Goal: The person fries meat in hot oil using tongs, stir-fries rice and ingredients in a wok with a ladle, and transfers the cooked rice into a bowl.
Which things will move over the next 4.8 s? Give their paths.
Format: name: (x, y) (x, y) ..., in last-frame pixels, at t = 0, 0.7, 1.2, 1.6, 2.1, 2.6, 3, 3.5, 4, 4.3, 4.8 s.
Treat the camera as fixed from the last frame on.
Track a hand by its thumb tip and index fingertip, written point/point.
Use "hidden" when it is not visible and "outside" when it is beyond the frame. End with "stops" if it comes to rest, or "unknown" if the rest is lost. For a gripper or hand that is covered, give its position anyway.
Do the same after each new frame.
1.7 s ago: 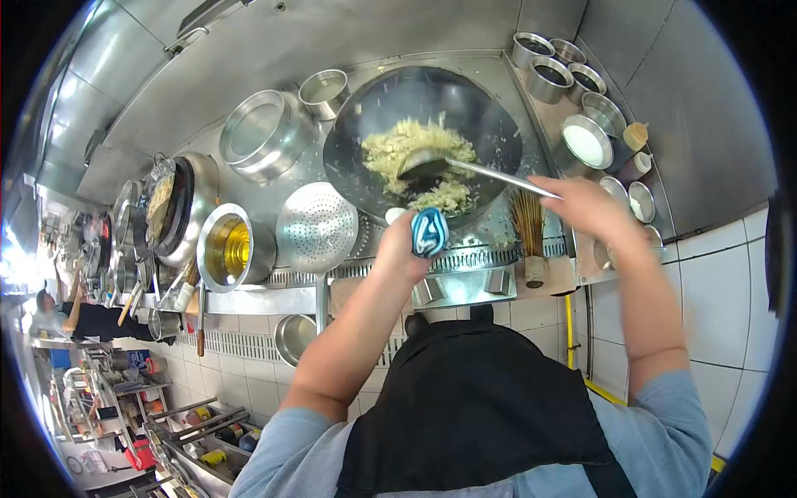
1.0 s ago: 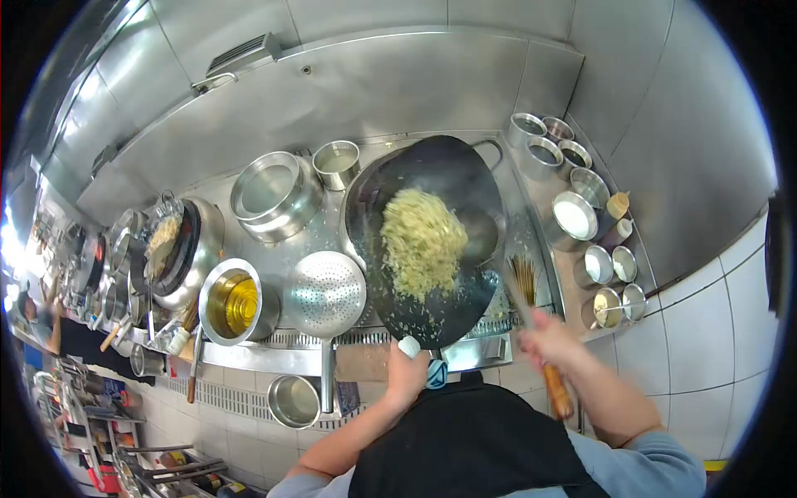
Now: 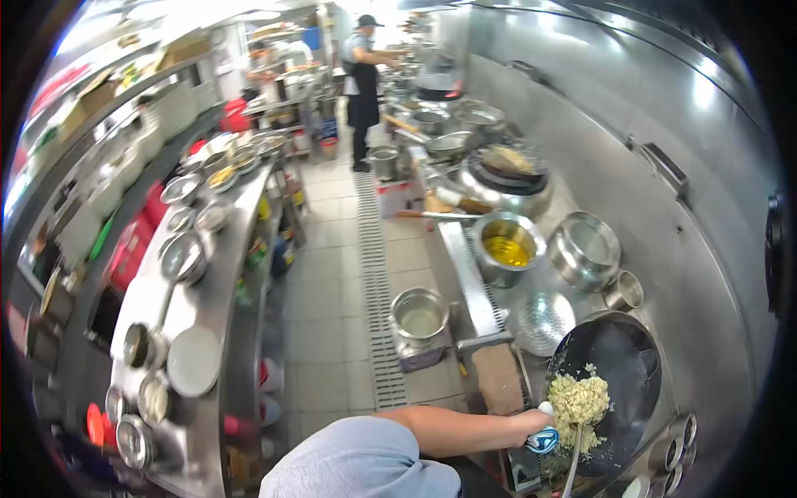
black wok: (604, 393) (267, 413) (211, 427) (242, 437) (256, 402) (314, 370) (333, 405) (275, 452) (262, 446) (261, 444) (299, 396)
steel ladle with wooden handle: (574, 461) (314, 451) (176, 407) (195, 385) (333, 438) (420, 424) outside (220, 436) (200, 395) (191, 376) (363, 442)
blue and white striped cloth: (542, 436) (280, 493) (227, 492) outside (277, 477) (315, 434) (324, 455) outside outside outside (310, 448)
left hand: (552, 424)/(552, 428) (273, 477)/(278, 477) (223, 477)/(224, 480) (249, 489)/(252, 491) (263, 451)/(267, 451) (302, 420)/(305, 423) (320, 446)/(323, 441) outside (272, 494)/(275, 496) (270, 489)/(273, 492) (298, 429)/(302, 431)
right hand: outside/(525, 497) outside/(351, 490) (205, 449)/(201, 434) (233, 432)/(225, 402) outside/(376, 482) (436, 485)/(446, 442) outside (251, 474)/(243, 453) (231, 429)/(223, 405) (243, 425)/(224, 394) outside/(396, 476)

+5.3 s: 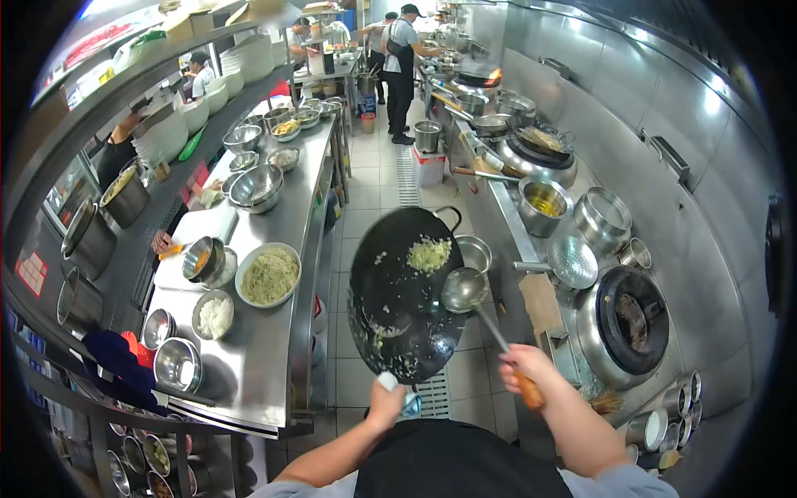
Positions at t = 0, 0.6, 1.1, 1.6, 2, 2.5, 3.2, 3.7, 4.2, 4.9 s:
black wok: (406, 294) (425, 326) (420, 328) (401, 295) (401, 325) (365, 331) (443, 294) (603, 295) (636, 297) (642, 316)
steel ladle with wooden handle: (493, 331) (494, 338) (518, 265) (507, 310) (404, 293) (303, 284) (535, 292) (627, 432) (652, 422) (669, 385)
blue and white striped cloth: (406, 401) (409, 378) (404, 373) (392, 396) (387, 390) (355, 412) (367, 367) (540, 299) (610, 295) (612, 320)
left hand: (404, 379)/(399, 365) (405, 363)/(411, 363) (402, 364)/(405, 361) (387, 379)/(385, 370) (384, 376)/(385, 371) (347, 395)/(350, 388) (380, 346)/(381, 347) (557, 285)/(558, 287) (619, 289)/(620, 289) (621, 312)/(618, 315)
right hand: (499, 356)/(501, 354) (526, 368)/(507, 358) (540, 278)/(507, 270) (536, 350)/(517, 333) (437, 338)/(424, 325) (352, 318)/(335, 287) (522, 386)/(534, 370) (596, 456)/(608, 456) (622, 450)/(629, 442) (645, 411)/(644, 407)

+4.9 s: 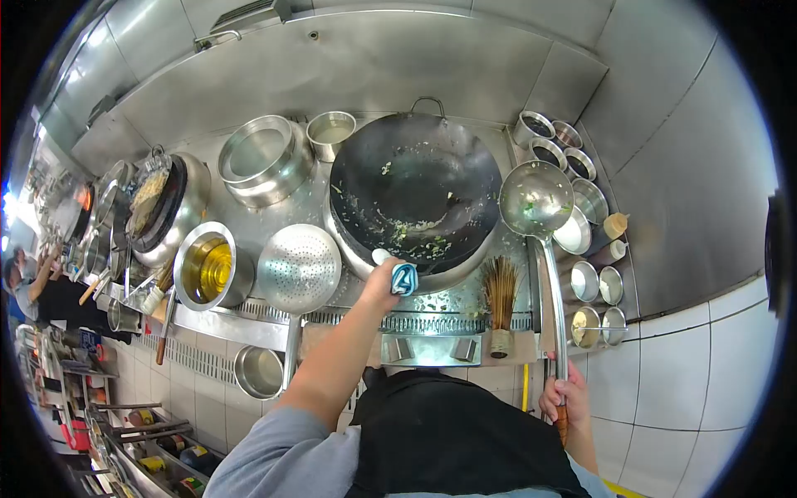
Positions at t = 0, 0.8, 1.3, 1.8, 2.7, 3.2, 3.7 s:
steel ladle with wooden handle: (553, 293) (267, 254) (214, 298) (344, 198) (366, 212) (235, 292) (394, 235)
blue and white striped cloth: (402, 278) (365, 323) (345, 348) stops
left hand: (397, 257)/(400, 263) (359, 354)/(338, 340) (302, 390)/(287, 383) (419, 300)/(417, 282) (388, 395)/(379, 384) (323, 445)/(316, 441) (323, 458)/(319, 455)
right hand: (559, 382)/(550, 355) (319, 302)/(308, 292) (230, 305)/(227, 310) (366, 218)/(353, 221) (398, 264)/(381, 239) (256, 308)/(257, 305) (416, 274)/(405, 250)

